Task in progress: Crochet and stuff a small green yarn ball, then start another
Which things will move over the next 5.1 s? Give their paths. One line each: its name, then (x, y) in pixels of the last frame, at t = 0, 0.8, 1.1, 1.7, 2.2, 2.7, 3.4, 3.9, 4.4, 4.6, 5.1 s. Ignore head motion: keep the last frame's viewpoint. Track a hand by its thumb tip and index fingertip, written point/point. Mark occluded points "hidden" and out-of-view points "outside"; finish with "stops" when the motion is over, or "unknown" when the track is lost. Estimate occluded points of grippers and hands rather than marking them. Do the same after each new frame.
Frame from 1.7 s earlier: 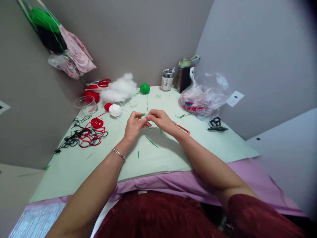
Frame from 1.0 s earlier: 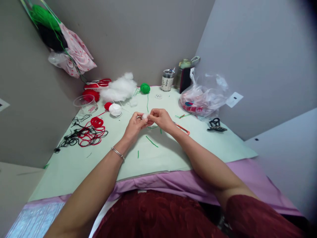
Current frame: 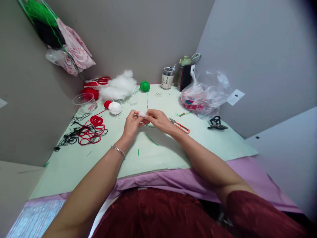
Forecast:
right hand: (146, 117)/(149, 121) (146, 116)/(150, 120) (144, 120)/(146, 123) (147, 113)/(150, 119) (144, 118)/(146, 120) (145, 115)/(147, 119) (145, 115)/(147, 113) (144, 117)/(147, 121) (145, 117)/(147, 122) (143, 118)/(145, 123) (145, 113)/(150, 119)

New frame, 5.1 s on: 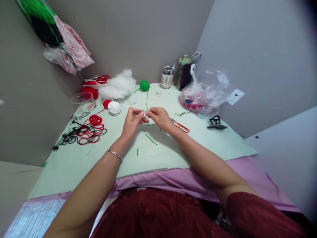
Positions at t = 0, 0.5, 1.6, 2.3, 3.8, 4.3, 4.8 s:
small green crocheted ball: (145, 115) (141, 113) (145, 111) (143, 111) (138, 113) stops
yellow crochet hook: hidden hidden hidden hidden (158, 118) (153, 124) (156, 123)
left hand: (146, 112)/(139, 113) (144, 113)/(136, 114) (148, 113)/(142, 109) (147, 111)/(146, 108) (141, 113)/(140, 110) stops
right hand: (145, 112)/(150, 119) (143, 116)/(145, 122) (143, 111)/(149, 116) (143, 113)/(148, 116) (160, 119)/(158, 119) (144, 118)/(143, 124) (144, 116)/(144, 122)

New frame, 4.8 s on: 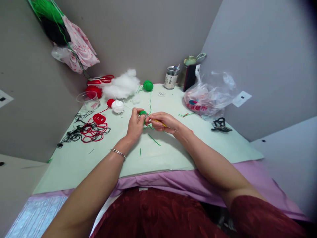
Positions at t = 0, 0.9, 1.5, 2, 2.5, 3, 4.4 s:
yellow crochet hook: (161, 124) (156, 131) (159, 124) (156, 126) (154, 124) (155, 116) (154, 118)
right hand: (148, 117)/(147, 122) (145, 125)/(142, 132) (147, 117)/(145, 122) (147, 116)/(146, 120) (145, 117)/(144, 122) (145, 118)/(145, 112) (150, 111)/(148, 117)

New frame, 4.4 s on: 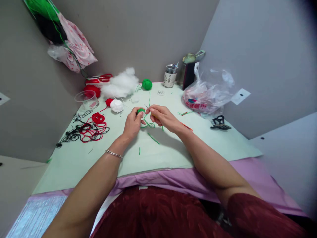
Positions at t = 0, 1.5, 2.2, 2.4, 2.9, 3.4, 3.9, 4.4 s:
yellow crochet hook: (153, 117) hidden (161, 123) (159, 138) (162, 127) stops
right hand: (149, 110)/(147, 115) (143, 120)/(147, 124) (146, 117)/(145, 123) (144, 134)/(141, 142) (152, 113)/(152, 112) (150, 106)/(152, 114) (144, 112)/(151, 121) (146, 114)/(151, 119)

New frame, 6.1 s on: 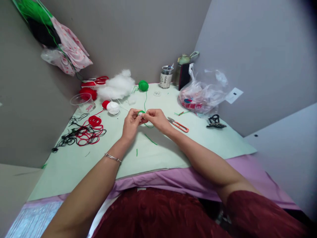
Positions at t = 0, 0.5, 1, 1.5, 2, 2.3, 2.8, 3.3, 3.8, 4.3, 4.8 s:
right hand: (139, 112)/(148, 120) (145, 117)/(148, 121) (142, 114)/(145, 121) (145, 118)/(145, 122) (143, 113)/(149, 117) (143, 117)/(146, 115) (143, 113)/(148, 119) (142, 119)/(140, 124) (145, 116)/(147, 121) (141, 114)/(143, 121) (143, 116)/(146, 122)

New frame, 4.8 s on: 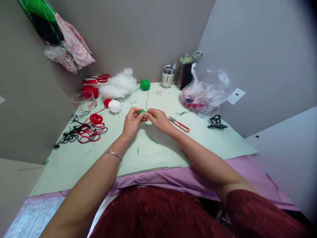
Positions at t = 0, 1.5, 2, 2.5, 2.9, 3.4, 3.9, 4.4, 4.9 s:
small green crocheted ball: (142, 112) (143, 112) (141, 113) (138, 110) (134, 109) (114, 103) (137, 110) (141, 111) (142, 112)
yellow crochet hook: (160, 127) (160, 127) (160, 127) (160, 127) (160, 127) (157, 117) (153, 119) (159, 122) (162, 121)
left hand: (147, 112)/(142, 111) (147, 112)/(143, 110) (145, 114)/(140, 112) (140, 109)/(137, 107) (138, 108)/(134, 106) (116, 101)/(113, 101) (142, 110)/(140, 107) (144, 112)/(145, 107) (145, 112)/(145, 109)
right hand: (144, 114)/(147, 120) (145, 113)/(147, 119) (145, 118)/(143, 121) (148, 112)/(146, 115) (160, 121)/(160, 121) (157, 120)/(155, 122) (147, 115)/(143, 118) (146, 115)/(144, 119) (145, 115)/(146, 116)

